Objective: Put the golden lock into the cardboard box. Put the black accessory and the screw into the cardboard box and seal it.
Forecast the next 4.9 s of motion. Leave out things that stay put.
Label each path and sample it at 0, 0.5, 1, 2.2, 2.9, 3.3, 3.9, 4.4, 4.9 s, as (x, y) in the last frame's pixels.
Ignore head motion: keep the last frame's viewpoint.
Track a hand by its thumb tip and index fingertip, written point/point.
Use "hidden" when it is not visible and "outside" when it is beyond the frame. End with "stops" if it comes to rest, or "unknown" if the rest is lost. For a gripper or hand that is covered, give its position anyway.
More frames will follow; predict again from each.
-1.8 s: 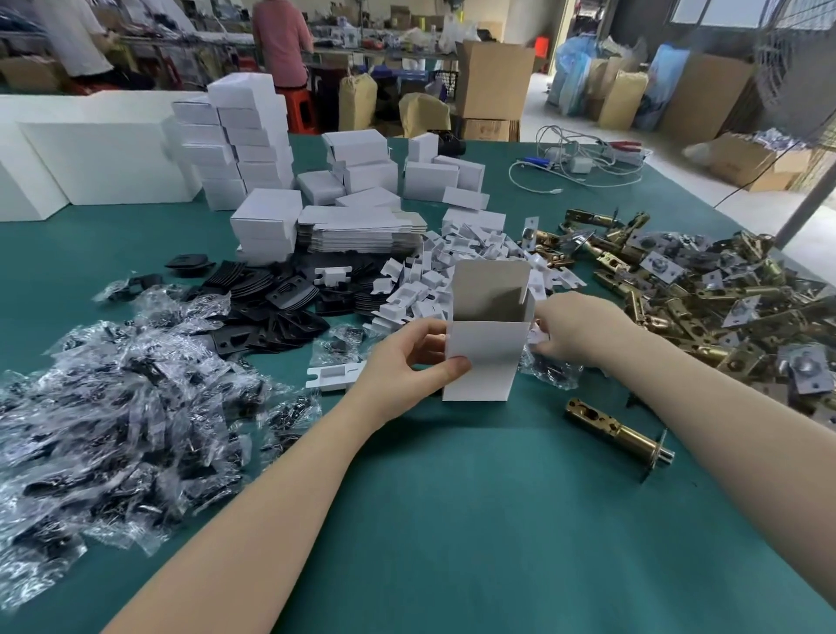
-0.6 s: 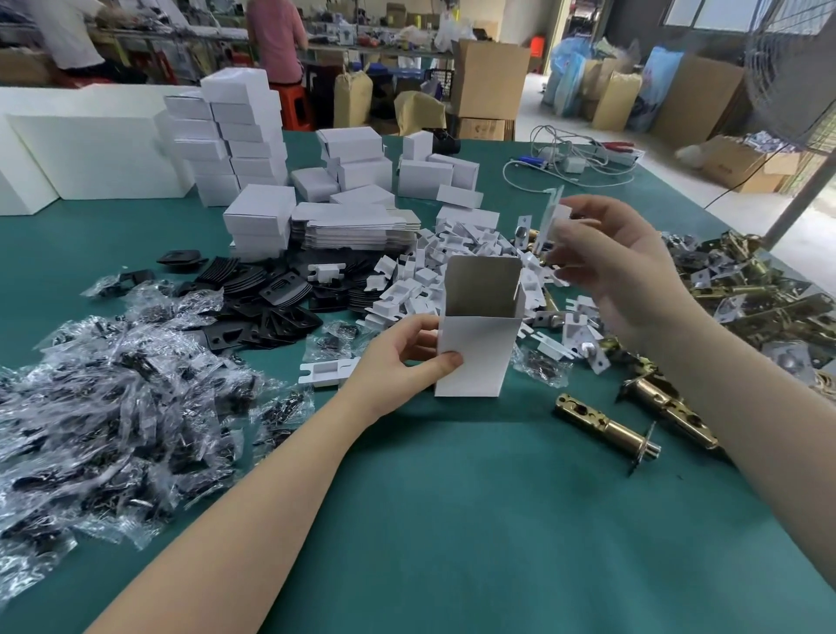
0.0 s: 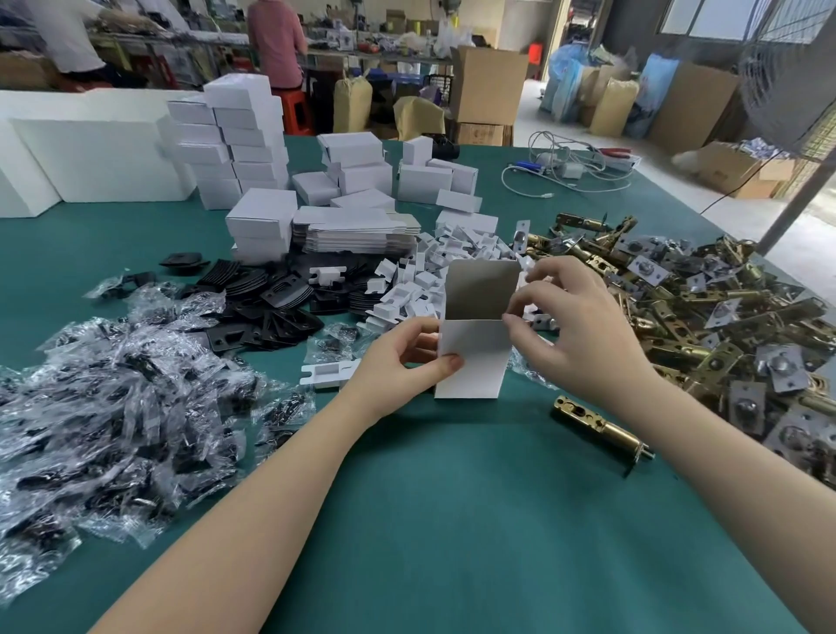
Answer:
black strike plate: hidden hidden (295, 293) (301, 259) (315, 242) (478, 262) hidden hidden hidden
left hand: (460, 358)/(456, 331) (363, 234)/(361, 212) (294, 300)/(276, 287) (293, 261)/(302, 244) (308, 238)/(309, 236) (474, 258)/(495, 246) (487, 291)/(494, 300) (378, 204)/(388, 207) (219, 298)/(186, 295)
right hand: (509, 318)/(513, 311) (470, 350)/(481, 330) (440, 373)/(480, 317) (442, 366)/(473, 321) stops

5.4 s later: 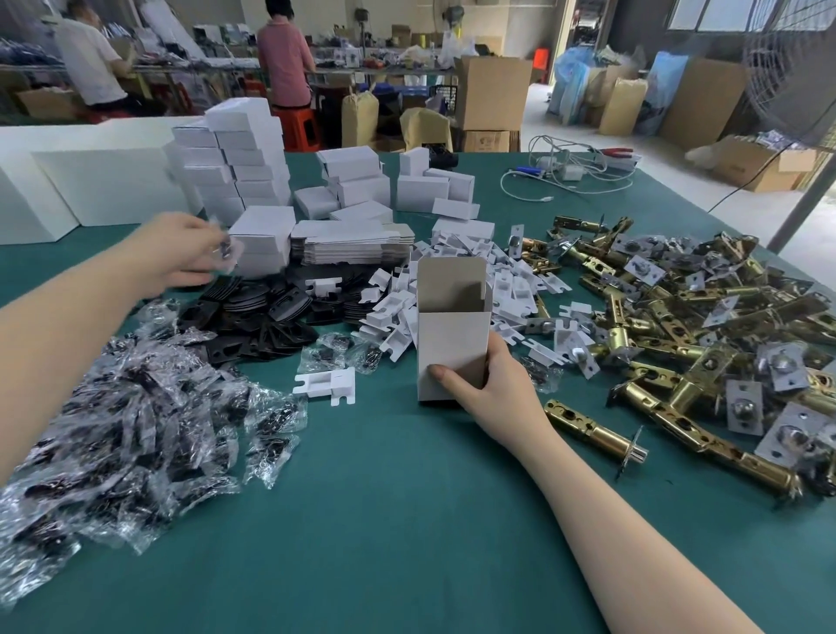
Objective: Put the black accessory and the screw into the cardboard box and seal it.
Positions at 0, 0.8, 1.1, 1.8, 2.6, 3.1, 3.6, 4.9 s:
small white cardboard box: (455, 335) (459, 339) (452, 337) (433, 348) (430, 356) (425, 362) (434, 347) (252, 209)
left hand: (228, 235)/(229, 240) (467, 302)/(463, 303) (428, 328)/(428, 286) (407, 318)/(417, 302) (413, 337)/(421, 323) (410, 329)/(414, 313) (419, 356)/(434, 316) (249, 209)/(239, 210)
right hand: (433, 368)/(461, 333) (436, 367)/(459, 331) (467, 339)/(483, 300) (460, 305)/(468, 292) (451, 336)/(452, 321) (453, 329)/(455, 320) (435, 371)/(454, 300) (423, 378)/(443, 330)

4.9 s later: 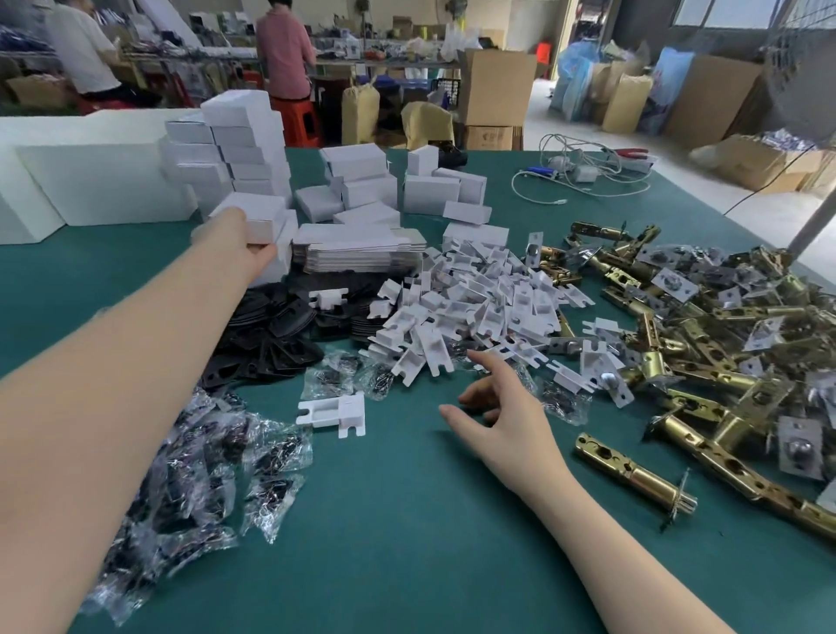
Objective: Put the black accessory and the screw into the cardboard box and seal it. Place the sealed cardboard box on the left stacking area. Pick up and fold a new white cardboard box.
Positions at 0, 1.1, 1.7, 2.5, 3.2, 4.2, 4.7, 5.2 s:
small white cardboard box: (346, 235) (379, 165) (466, 309) (459, 315) (485, 323) (465, 373) (469, 350) (470, 348)
left hand: (248, 215)/(237, 215) (347, 189)/(356, 212) (464, 387)/(443, 326) (442, 368)/(440, 308) (478, 387)/(453, 309) (428, 346)/(420, 381) (415, 331)/(392, 315) (438, 349)/(449, 338)
right hand: (441, 408)/(463, 353) (445, 401)/(452, 383) (474, 383)/(502, 339) (489, 368)/(508, 324) (524, 368)/(505, 330) (500, 354)/(496, 395) (487, 359)/(495, 341) (503, 361)/(499, 329)

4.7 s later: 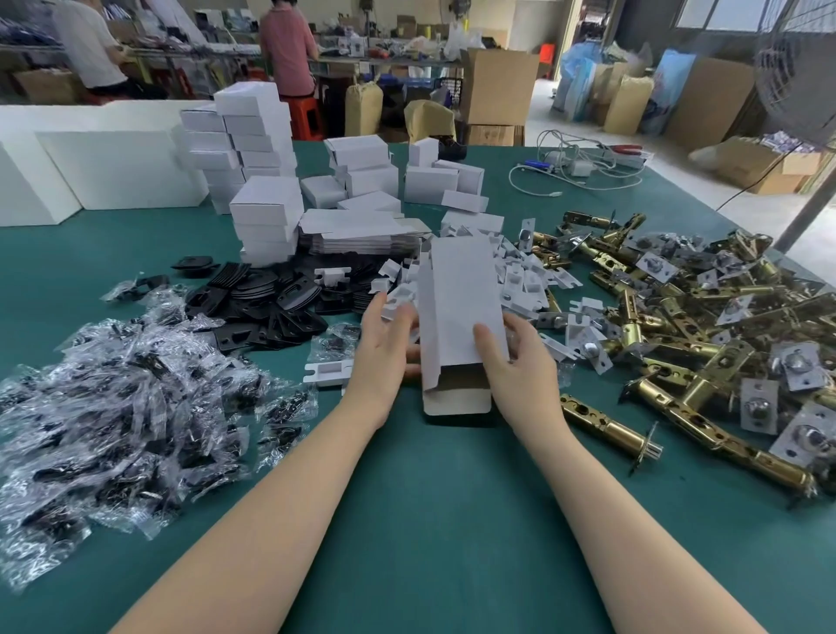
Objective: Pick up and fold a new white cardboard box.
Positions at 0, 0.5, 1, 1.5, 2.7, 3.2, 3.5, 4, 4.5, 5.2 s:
small white cardboard box: (461, 318) (461, 315) (467, 322) (458, 323) (469, 309) (471, 308) (464, 318) (460, 319) (464, 356) (446, 344)
left hand: (412, 297)/(391, 287) (432, 315)/(442, 305) (447, 340)/(446, 310) (443, 336)/(432, 323) (457, 341)/(454, 307) (459, 331)/(470, 333) (449, 331)/(454, 313) (457, 347)/(466, 320) (479, 395)/(474, 306) (471, 379)/(451, 301)
right hand: (477, 323)/(484, 310) (491, 325)/(488, 297) (494, 329)/(492, 306) (488, 327)/(493, 321) (482, 335)/(494, 320) (487, 332)/(487, 335) (485, 324)/(492, 315) (484, 336)/(499, 322) (502, 330)/(494, 319) (495, 317)/(493, 312)

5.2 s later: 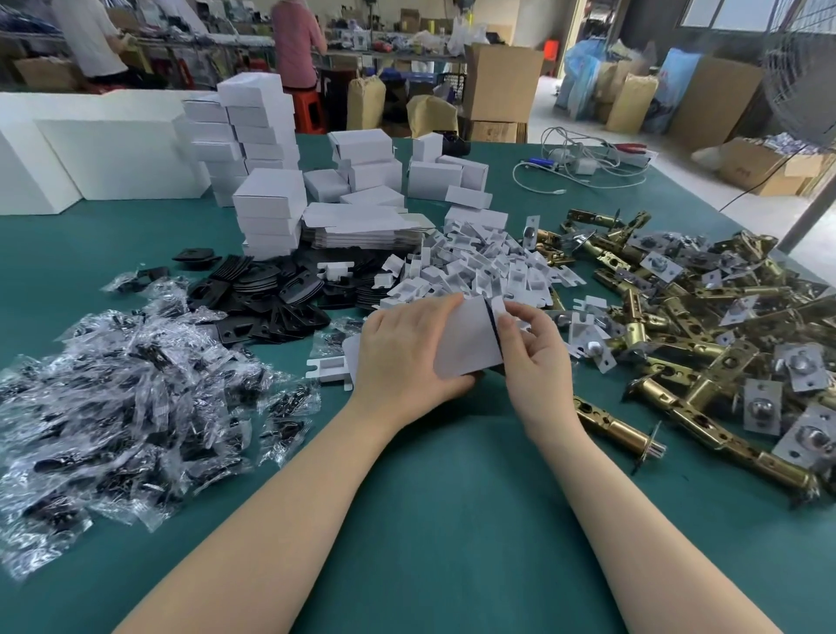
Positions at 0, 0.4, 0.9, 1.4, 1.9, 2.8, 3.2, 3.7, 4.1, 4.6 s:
small white cardboard box: (451, 340) (453, 342) (455, 343) (441, 330) (443, 329) (442, 333) (443, 331) (446, 335) (457, 348) (464, 359)
left hand: (475, 376)/(456, 297) (473, 380)/(459, 303) (471, 380)/(460, 302) (465, 358)/(435, 285) (471, 361)/(436, 283) (468, 362)/(436, 288) (465, 362)/(432, 287) (479, 348)/(440, 291) (475, 379)/(451, 302) (449, 316)/(455, 302)
right hand: (500, 313)/(498, 308) (501, 309)/(502, 319) (499, 317)/(498, 321) (465, 338)/(471, 290) (486, 328)/(489, 295) (485, 330)/(488, 302) (483, 330)/(484, 303) (461, 339)/(476, 293) (491, 370)/(459, 300) (517, 369)/(491, 323)

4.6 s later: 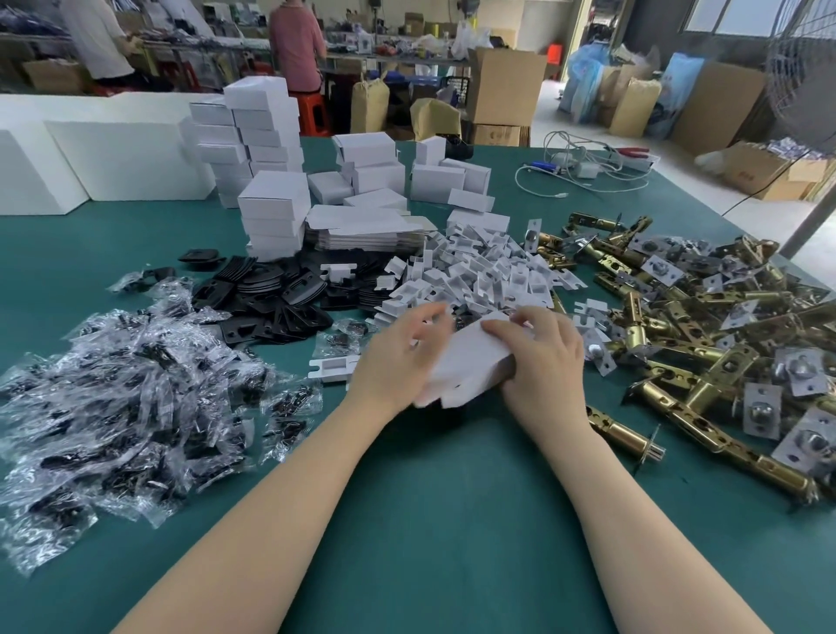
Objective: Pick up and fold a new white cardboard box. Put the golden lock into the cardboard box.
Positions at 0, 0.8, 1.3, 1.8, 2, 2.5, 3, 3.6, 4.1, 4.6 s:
small white cardboard box: (465, 361) (488, 333) (463, 321) stops
golden lock latch: (618, 433) (618, 433) (618, 433) (619, 433) (614, 432) (614, 433) (601, 437) (631, 404) (537, 243) (459, 290)
left hand: (450, 318)/(456, 304) (477, 349)/(466, 314) (454, 366)/(444, 324) (454, 365)/(448, 324) (452, 366)/(447, 323) (456, 365)/(449, 326) (455, 364)/(451, 325) (448, 357)/(454, 321) (446, 343)/(449, 313) (451, 344)/(452, 313)
right hand: (518, 371)/(492, 325) (474, 337)/(515, 287) (525, 308)/(525, 285) (548, 412)/(556, 398) (558, 428)/(548, 406) (575, 420)/(581, 410) (584, 467)/(563, 438) (612, 384)/(600, 367) (574, 218)/(570, 201) (454, 298)/(462, 282)

